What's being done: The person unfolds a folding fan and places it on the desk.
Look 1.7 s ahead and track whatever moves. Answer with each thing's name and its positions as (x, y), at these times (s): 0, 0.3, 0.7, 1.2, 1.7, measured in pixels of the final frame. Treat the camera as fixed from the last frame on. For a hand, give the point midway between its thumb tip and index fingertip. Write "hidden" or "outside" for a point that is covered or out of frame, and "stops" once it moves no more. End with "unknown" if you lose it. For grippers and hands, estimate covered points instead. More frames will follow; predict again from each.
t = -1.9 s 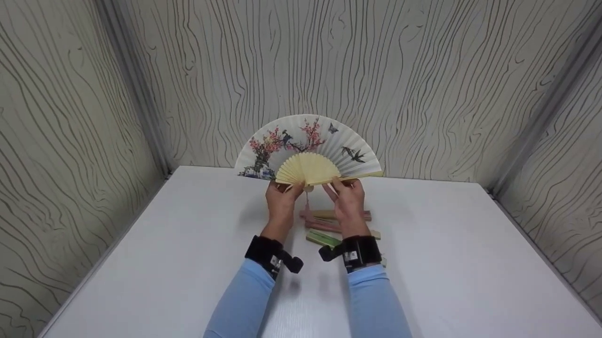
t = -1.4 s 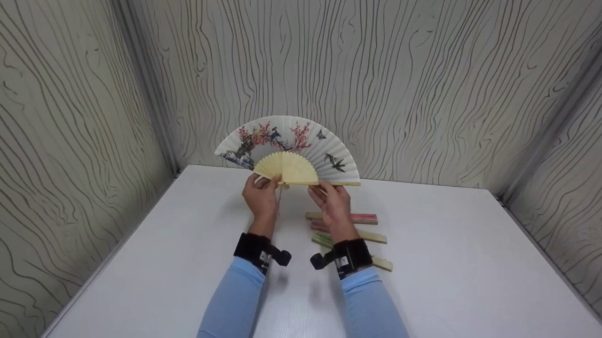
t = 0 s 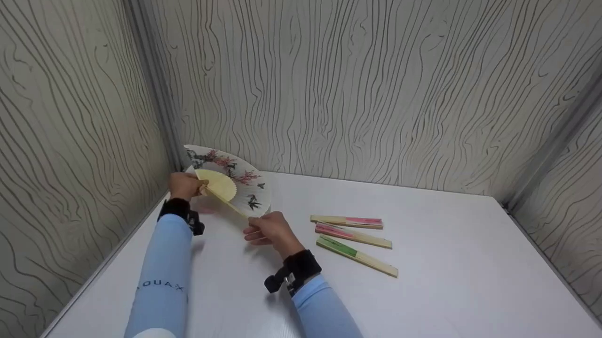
white folding fan with birds and tassel: (229, 179) (229, 192) (231, 194) (234, 194) hidden
left hand: (212, 189) (211, 202) stops
right hand: (256, 232) (255, 240) (259, 243) (264, 250) unknown

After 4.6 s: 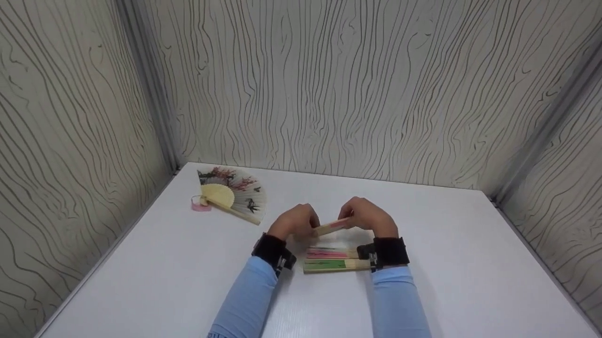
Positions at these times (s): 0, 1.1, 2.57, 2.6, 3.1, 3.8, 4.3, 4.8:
pink blossom folding fan: (330, 227) (326, 172) (324, 165) (325, 164) (324, 160) (321, 153) (318, 149) (307, 149)
left hand: (324, 242) (333, 195) (323, 193) (323, 192) (317, 189) (311, 184) (308, 181) (296, 179)
right hand: (346, 234) (336, 185) (342, 188) (342, 188) (346, 185) stops

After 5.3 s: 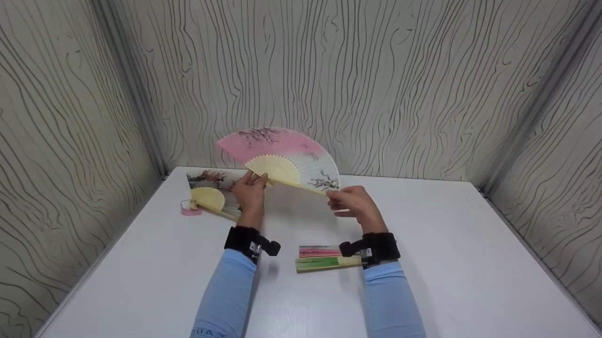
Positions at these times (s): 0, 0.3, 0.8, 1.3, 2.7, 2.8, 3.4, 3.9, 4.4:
pink blossom folding fan: (281, 159) (296, 180) (300, 195) (299, 198) (297, 201) (297, 201) (293, 195) stops
left hand: (268, 179) (278, 187) (280, 206) (280, 207) (277, 206) (277, 205) (295, 181) (313, 245) (312, 254)
right hand: (336, 204) (334, 225) (335, 242) (332, 248) (328, 249) (330, 247) (358, 216) (358, 248) (356, 253)

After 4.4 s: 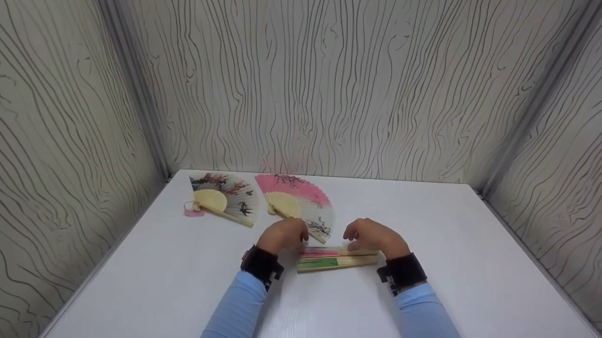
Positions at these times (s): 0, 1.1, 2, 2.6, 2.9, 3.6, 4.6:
pink blossom folding fan: (337, 252) (337, 249) (335, 199) (335, 192) (334, 192) (335, 191) (334, 187)
left hand: (312, 254) (317, 253) (346, 213) (341, 211) (341, 212) (338, 210) (333, 208)
right hand: (355, 253) (362, 256) (340, 222) (343, 209) stops

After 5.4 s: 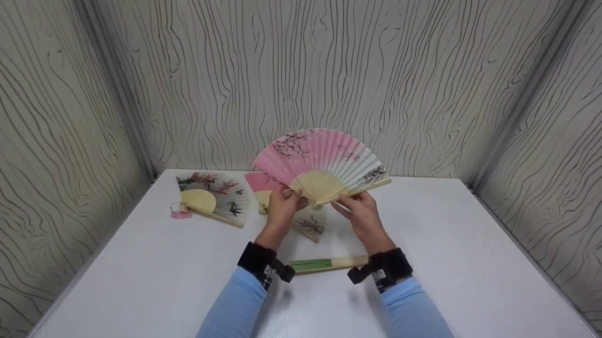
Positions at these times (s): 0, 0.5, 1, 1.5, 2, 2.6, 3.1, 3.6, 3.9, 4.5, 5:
pink blossom folding fan: (321, 167) (318, 162) (317, 161) (311, 159) (300, 159) (364, 185) (363, 199) stops
left hand: (307, 195) (301, 193) (308, 196) (297, 190) (289, 185) (341, 186) (347, 202) (356, 214) stops
right hand: (349, 198) (349, 196) (348, 197) (355, 193) (366, 206) (408, 239) (404, 250) (403, 254) (403, 256) (401, 257) (396, 253)

